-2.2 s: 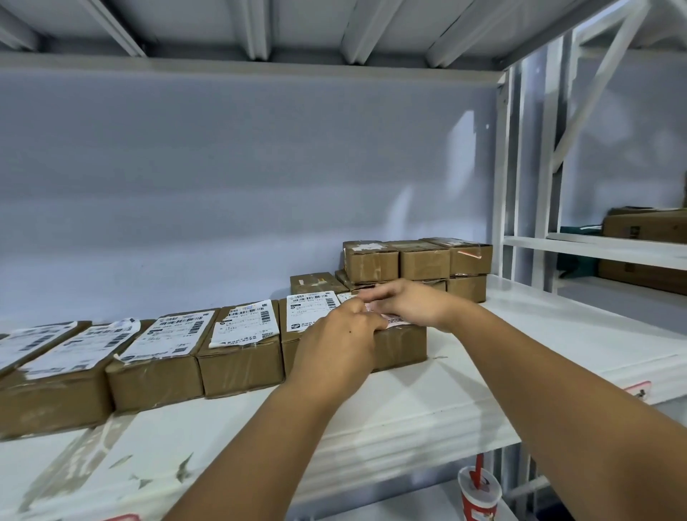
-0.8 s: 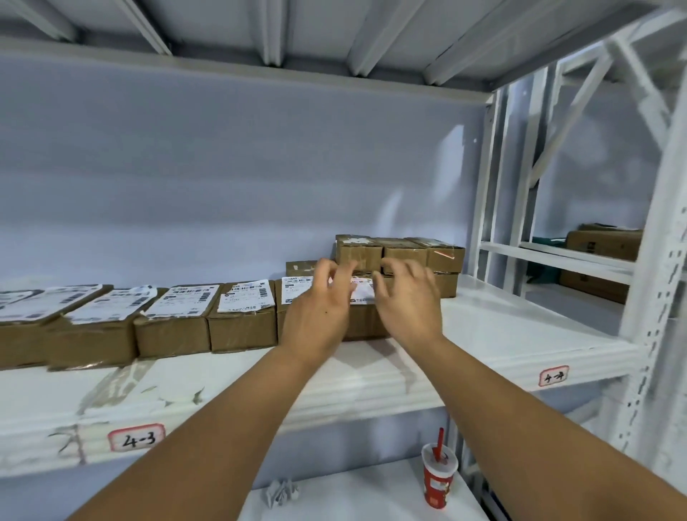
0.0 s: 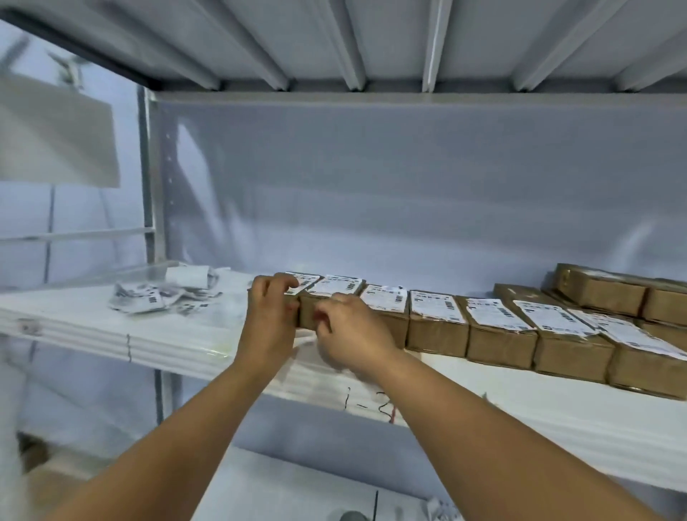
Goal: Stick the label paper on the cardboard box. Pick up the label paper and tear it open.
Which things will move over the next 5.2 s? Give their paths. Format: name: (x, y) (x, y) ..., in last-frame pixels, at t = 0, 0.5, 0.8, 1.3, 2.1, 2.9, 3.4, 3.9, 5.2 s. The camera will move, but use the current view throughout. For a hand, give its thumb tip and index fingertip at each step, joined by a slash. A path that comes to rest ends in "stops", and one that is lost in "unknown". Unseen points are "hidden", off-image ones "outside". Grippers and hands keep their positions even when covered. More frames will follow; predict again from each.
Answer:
white printed shipping label: (193, 307) (197, 308) (199, 308) (201, 308) (213, 270) (237, 274) (365, 264) (525, 275) (489, 261)
small brown cardboard box: (524, 295) (524, 295) (524, 295) (524, 295) (524, 295) (524, 295) (524, 295) hidden (509, 254)
left hand: (277, 312)/(293, 284) (193, 288)/(193, 255) (213, 289)/(216, 249) (196, 295)/(185, 302) (171, 254)/(187, 254) (210, 306)/(213, 292) (341, 275)/(329, 264) (480, 281)/(484, 283) (462, 265)/(460, 256)
right hand: (322, 317)/(314, 315) (224, 325)/(212, 309) (218, 319)/(218, 324) (215, 320)/(230, 324) (213, 321)/(225, 310) (249, 277)/(248, 277) (379, 269)/(376, 270) (566, 288)/(556, 288) (515, 253)/(532, 253)

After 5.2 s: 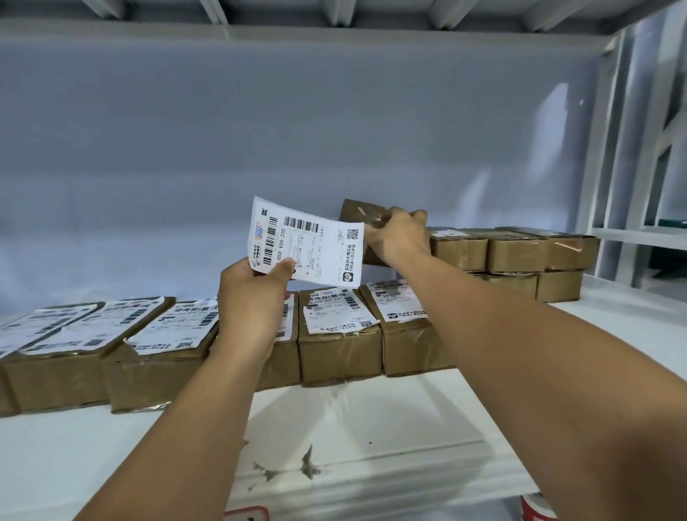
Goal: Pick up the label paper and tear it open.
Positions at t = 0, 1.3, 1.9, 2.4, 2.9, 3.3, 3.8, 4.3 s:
white printed shipping label: (307, 244) (39, 328) outside (95, 288) (146, 347) (185, 359) (185, 365) (40, 352)
small brown cardboard box: (363, 227) (203, 282) (148, 297) (117, 297) (64, 295) stops
left hand: (285, 254)/(283, 241) (27, 357)/outside outside (32, 316)/(14, 264) (22, 282)/(27, 299) (84, 324)/(89, 323) (89, 339)/(99, 323) outside
right hand: (363, 224)/(384, 221) (144, 273)/(208, 258) (90, 276)/(144, 276) (120, 223)/(108, 223) (137, 245)/(115, 270) (166, 258)/(133, 280) (135, 282)/(114, 292) outside

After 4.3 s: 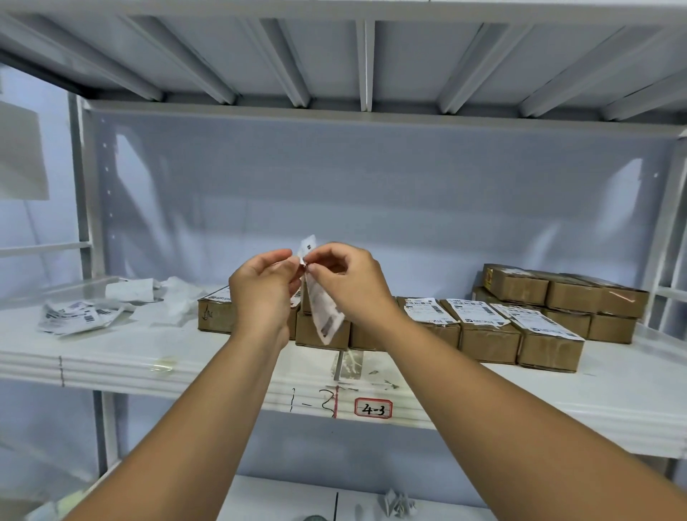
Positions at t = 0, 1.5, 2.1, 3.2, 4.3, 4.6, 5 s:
white printed shipping label: (320, 295) (304, 296) (285, 280) (290, 282) (284, 310) (288, 306) (302, 304)
left hand: (296, 259)/(294, 252) (287, 274)/(281, 254) (274, 252)/(275, 267) (282, 276)/(267, 302) (266, 273)/(279, 289) (268, 281)/(277, 298) (272, 287)/(281, 301)
right hand: (308, 263)/(301, 261) (301, 275)/(292, 271) (289, 257)/(283, 263) (309, 274)/(300, 274) (264, 265)/(272, 293) (276, 270)/(276, 287) (287, 270)/(287, 284)

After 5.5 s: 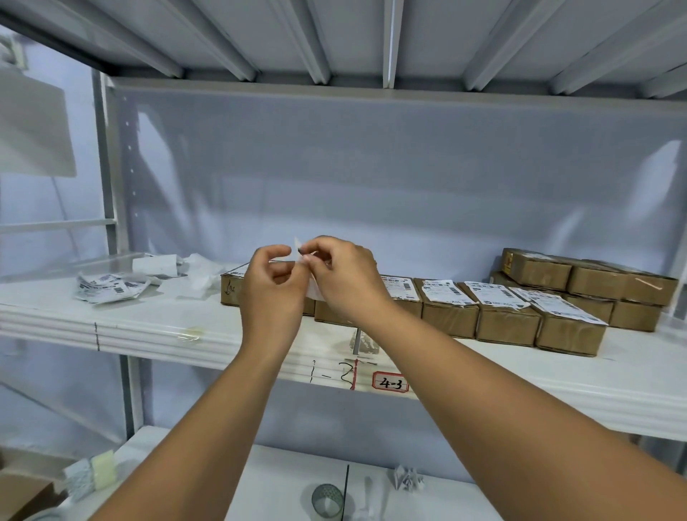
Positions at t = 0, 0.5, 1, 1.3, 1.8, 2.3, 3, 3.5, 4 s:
white printed shipping label: (311, 279) (331, 303) (333, 307) (328, 309) (304, 282) (319, 298) (325, 300) (322, 297) (319, 293)
translucent label backing paper: hidden (303, 283) (295, 291) (297, 298) (293, 323) (305, 337) (311, 335) (307, 305) (301, 296)
left hand: (299, 257)/(296, 250) (291, 270)/(297, 276) (278, 289)/(277, 299) (289, 283)/(273, 278) (291, 253)/(296, 274) (298, 268)/(301, 286) (292, 276)/(298, 297) (281, 273)/(291, 289) (277, 272)/(292, 288)
right hand: (307, 253)/(298, 253) (314, 260)/(301, 266) (312, 275)/(303, 280) (308, 276)/(294, 281) (290, 223)/(290, 288) (299, 267)/(304, 280) (316, 276)/(314, 279) stops

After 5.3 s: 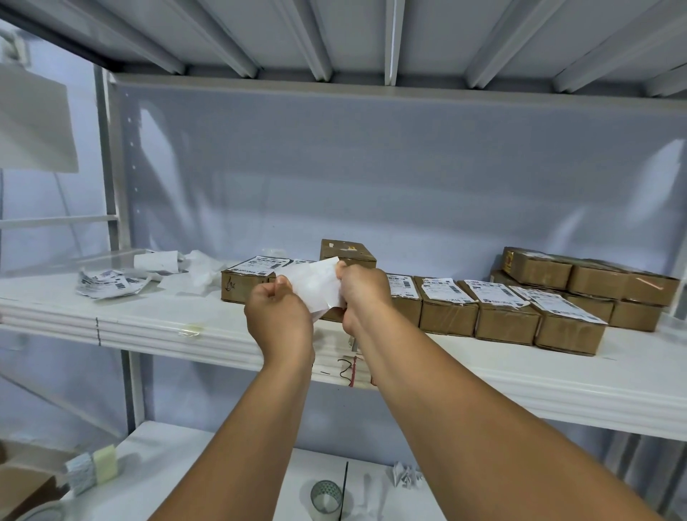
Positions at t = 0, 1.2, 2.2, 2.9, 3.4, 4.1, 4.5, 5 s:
white printed shipping label: (326, 285) (353, 311) (367, 318) (435, 315) (388, 286) (307, 265) (294, 271) (293, 283)
translucent label backing paper: (301, 288) (318, 312) (319, 323) (305, 302) (295, 305) (204, 265) (195, 276) (185, 289)
left hand: (275, 275)/(291, 286) (293, 296)/(301, 308) (287, 305)/(295, 317) (274, 275)/(282, 292) (261, 303)/(280, 293) (208, 280)/(187, 259) (228, 266)/(225, 249) (263, 286)/(255, 276)
right hand: (335, 267)/(335, 266) (361, 296)/(362, 300) (391, 309)/(392, 316) (456, 299)/(455, 303) (408, 278)/(400, 270) (323, 263)/(299, 265) (308, 267)/(294, 266) (329, 276)/(318, 268)

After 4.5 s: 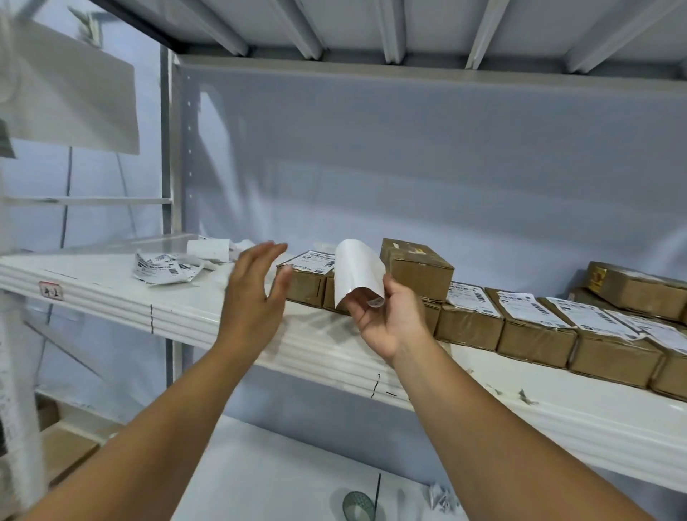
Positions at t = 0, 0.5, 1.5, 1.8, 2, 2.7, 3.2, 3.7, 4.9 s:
white printed shipping label: (359, 273) (361, 288) (472, 331) (474, 355) (471, 365) (473, 368) (467, 369) (467, 369) (470, 360)
translucent label backing paper: (252, 269) (240, 282) stops
left hand: (290, 263)/(287, 243) (330, 289)/(321, 276) (408, 334)/(440, 334) (414, 347)/(431, 351) (424, 354)/(440, 362) (450, 366)/(442, 370) (428, 370)/(435, 371) (418, 371)/(434, 371) (424, 366)/(429, 370)
right hand: (375, 270)/(358, 266) (400, 282)/(388, 272) (522, 291)/(506, 313) (509, 326)/(511, 319) (513, 339)/(499, 327) (510, 344)/(495, 344) (513, 350)/(493, 345) (515, 351)/(494, 346) (507, 326)/(498, 339)

